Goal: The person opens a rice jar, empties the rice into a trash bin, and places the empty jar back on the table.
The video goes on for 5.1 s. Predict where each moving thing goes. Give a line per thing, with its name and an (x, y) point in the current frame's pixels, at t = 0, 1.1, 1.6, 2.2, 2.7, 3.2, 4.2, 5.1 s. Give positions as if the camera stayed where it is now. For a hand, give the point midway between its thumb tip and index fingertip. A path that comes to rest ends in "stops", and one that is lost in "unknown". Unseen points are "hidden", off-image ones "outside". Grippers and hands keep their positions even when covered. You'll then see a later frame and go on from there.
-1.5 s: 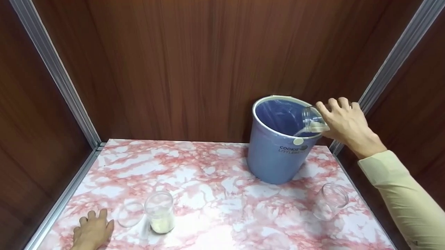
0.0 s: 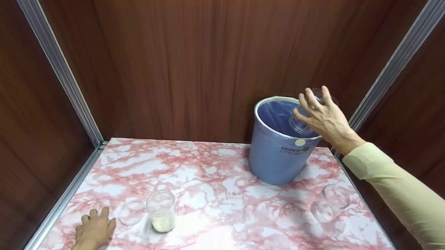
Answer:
clear plastic rice jar: (310, 113) (309, 117) (319, 118) (313, 134) (309, 158) (298, 182) (296, 201) (297, 198)
clear plastic rice jar: (162, 212) (162, 212) (162, 212) (162, 212) (162, 212) (162, 212) (164, 212) (181, 211)
clear round jar lid: (161, 201) (161, 201) (161, 201) (161, 201) (161, 201) (161, 201) (161, 200) (178, 197)
left hand: (116, 213) (117, 213) (119, 209) (138, 190) (163, 188) (177, 198) (182, 199) (199, 197)
right hand: (309, 113) (313, 115) (323, 117) (321, 135) (312, 157) (301, 181) (300, 199) (281, 225)

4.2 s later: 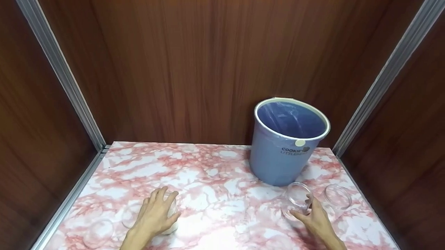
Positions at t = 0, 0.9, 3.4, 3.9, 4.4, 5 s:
clear plastic rice jar: (166, 215) (183, 213) (230, 231) (232, 233) (234, 235) (250, 209)
clear round jar lid: (163, 202) (180, 199) (226, 219) (236, 233) (230, 222) (200, 199)
left hand: (183, 201) (200, 199) (248, 220) (255, 240) (250, 231) (214, 199)
right hand: (302, 200) (283, 226) unknown

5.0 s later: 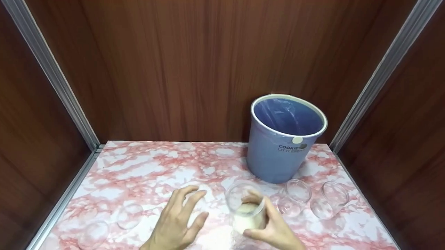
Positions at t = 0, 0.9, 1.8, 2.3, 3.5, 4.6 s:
clear plastic rice jar: (248, 209) (302, 159) (321, 128) (321, 126) (321, 124) (324, 123)
clear round jar lid: (195, 200) (165, 220) (165, 227) stops
left hand: (210, 200) (182, 215) (182, 226) stops
right hand: (251, 208) (304, 160) (326, 132) (326, 127) (327, 124) (331, 122)

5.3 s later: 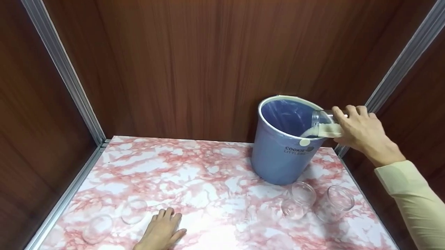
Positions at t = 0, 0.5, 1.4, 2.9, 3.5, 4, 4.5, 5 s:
clear plastic rice jar: (331, 124) (329, 121) (327, 119) (308, 116) (308, 119) (309, 117) (312, 127) (285, 160)
left hand: (187, 222) (187, 221) (187, 221) (187, 221) (186, 221) (187, 221) (191, 215) (196, 204)
right hand: (338, 124) (337, 120) (338, 114) (311, 113) (308, 115) (319, 118) (314, 129) (289, 163)

